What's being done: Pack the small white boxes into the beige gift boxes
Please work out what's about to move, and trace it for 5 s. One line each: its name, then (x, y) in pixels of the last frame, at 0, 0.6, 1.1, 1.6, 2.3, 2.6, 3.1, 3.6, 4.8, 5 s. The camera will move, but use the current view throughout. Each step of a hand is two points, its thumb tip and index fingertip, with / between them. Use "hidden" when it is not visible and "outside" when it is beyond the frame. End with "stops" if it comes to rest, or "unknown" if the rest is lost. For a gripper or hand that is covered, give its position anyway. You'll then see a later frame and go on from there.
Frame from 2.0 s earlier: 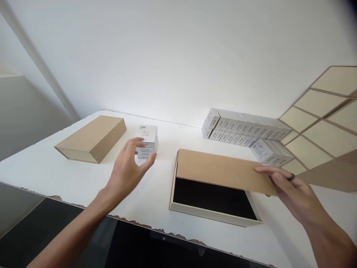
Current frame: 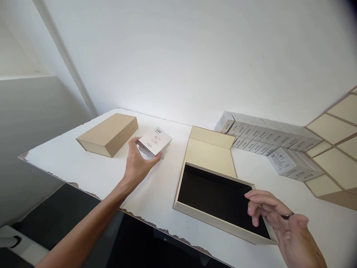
beige gift box: (218, 195) (218, 195) (218, 195) (218, 195) (218, 195) (213, 195) (211, 190) (211, 190) (220, 197) (220, 197)
pair of small white boxes: (155, 142) (179, 155) (236, 196) (224, 207) (215, 192) (201, 186) (196, 187) (196, 190) (196, 194) (196, 194)
pair of small white boxes: (150, 154) (150, 154) (150, 154) (150, 154) (150, 154) (150, 154) (150, 154) (150, 154) (159, 145) (159, 145)
left hand: (160, 153)/(141, 140) (179, 170)/(155, 149) (211, 188)/(204, 181) (203, 227)/(202, 179) (182, 233)/(190, 160) (177, 212)/(190, 161) (185, 212)/(191, 168) (187, 213)/(191, 167) (167, 155)/(156, 141) (162, 154)/(152, 141)
right hand: (305, 214)/(250, 202) (243, 215)/(254, 194) (253, 204)/(275, 194) (225, 236)/(226, 177) (222, 214)/(223, 190) (204, 204)/(208, 185) (199, 189)/(197, 169) (206, 171)/(203, 187) (190, 212)/(194, 177) (202, 201)/(204, 179)

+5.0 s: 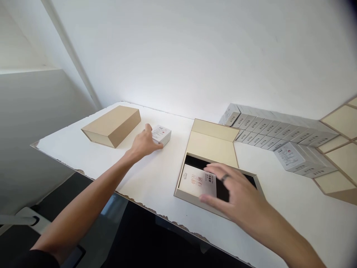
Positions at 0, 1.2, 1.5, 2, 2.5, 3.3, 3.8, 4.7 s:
pair of small white boxes: (161, 136) (253, 182) (238, 176) (226, 173) (235, 202) (237, 192) (231, 197) (231, 199)
left hand: (164, 145)/(154, 133) (219, 163)/(233, 170) (227, 173)/(234, 168) (237, 185)/(233, 178) (232, 208)/(225, 194) (211, 226)/(220, 183) (214, 214)/(213, 180) (206, 213)/(222, 179)
right hand: (202, 190)/(205, 170) (292, 198)/(247, 191) (254, 181)/(239, 211) (257, 203)/(262, 177) (239, 213)/(236, 174) (239, 204)/(225, 167) (234, 229)/(217, 186) (232, 228)/(218, 204)

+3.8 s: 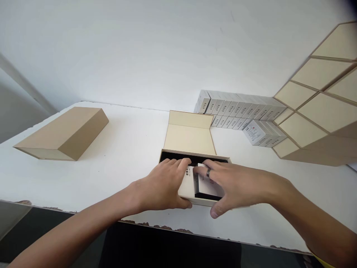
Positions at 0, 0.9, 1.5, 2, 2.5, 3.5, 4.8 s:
left hand: (193, 208)/(191, 172) (186, 208)/(200, 169) (184, 214)/(195, 183) (177, 122)/(172, 123) (172, 121)/(168, 120) (162, 209)/(171, 157) (158, 213)/(164, 166)
right hand: (212, 217)/(196, 176) (211, 215)/(199, 194) (211, 214)/(206, 198) (213, 215)/(204, 199) (206, 222)/(202, 199) unknown

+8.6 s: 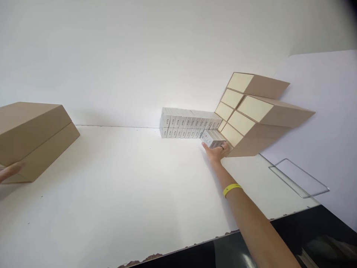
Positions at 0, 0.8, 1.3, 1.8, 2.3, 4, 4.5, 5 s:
bunch of small white boxes: (213, 138) (210, 139) (201, 157) (200, 158) (200, 157) (166, 171) (164, 172) (164, 173)
small white box: (166, 118) (166, 118) (166, 118) (165, 117) (161, 115) (154, 176) (155, 174) (152, 171)
right hand: (210, 143)/(219, 139) (209, 138)/(215, 136) (198, 161)/(210, 152) (198, 164)/(208, 154) (197, 164)/(207, 153) (153, 193)/(177, 162) (156, 194)/(173, 168) (162, 192)/(173, 172)

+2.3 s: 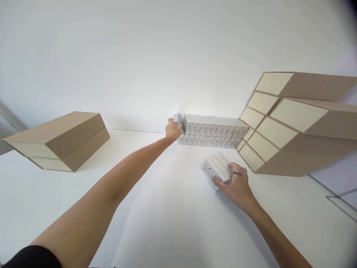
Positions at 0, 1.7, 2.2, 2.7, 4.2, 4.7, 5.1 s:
bunch of small white boxes: (218, 170) (181, 179) (179, 179) (178, 180) (161, 175) (112, 172) (97, 179)
small white box: (177, 121) (165, 184) (167, 181) (164, 178) (144, 173) (95, 189) (90, 195)
left hand: (181, 123)/(176, 122) (171, 194)/(171, 171) (172, 202)/(170, 164) (169, 199)/(167, 165) (151, 188)/(151, 172) (100, 160)/(105, 177) (70, 159)/(82, 173)
right hand: (213, 177)/(227, 165) (162, 201)/(190, 172) (166, 203)/(185, 178) (171, 202)/(184, 183) (154, 189)/(166, 156) (99, 189)/(104, 151) (77, 201)/(78, 157)

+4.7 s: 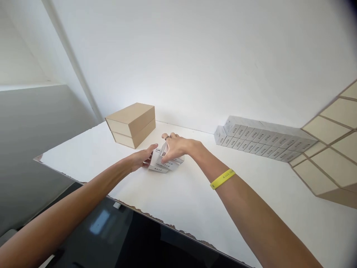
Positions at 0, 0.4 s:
bunch of small white boxes: (168, 156) (158, 159)
left hand: (162, 145)/(161, 159) (143, 139)/(144, 152)
right hand: (164, 166)/(162, 138) (149, 171)/(145, 139)

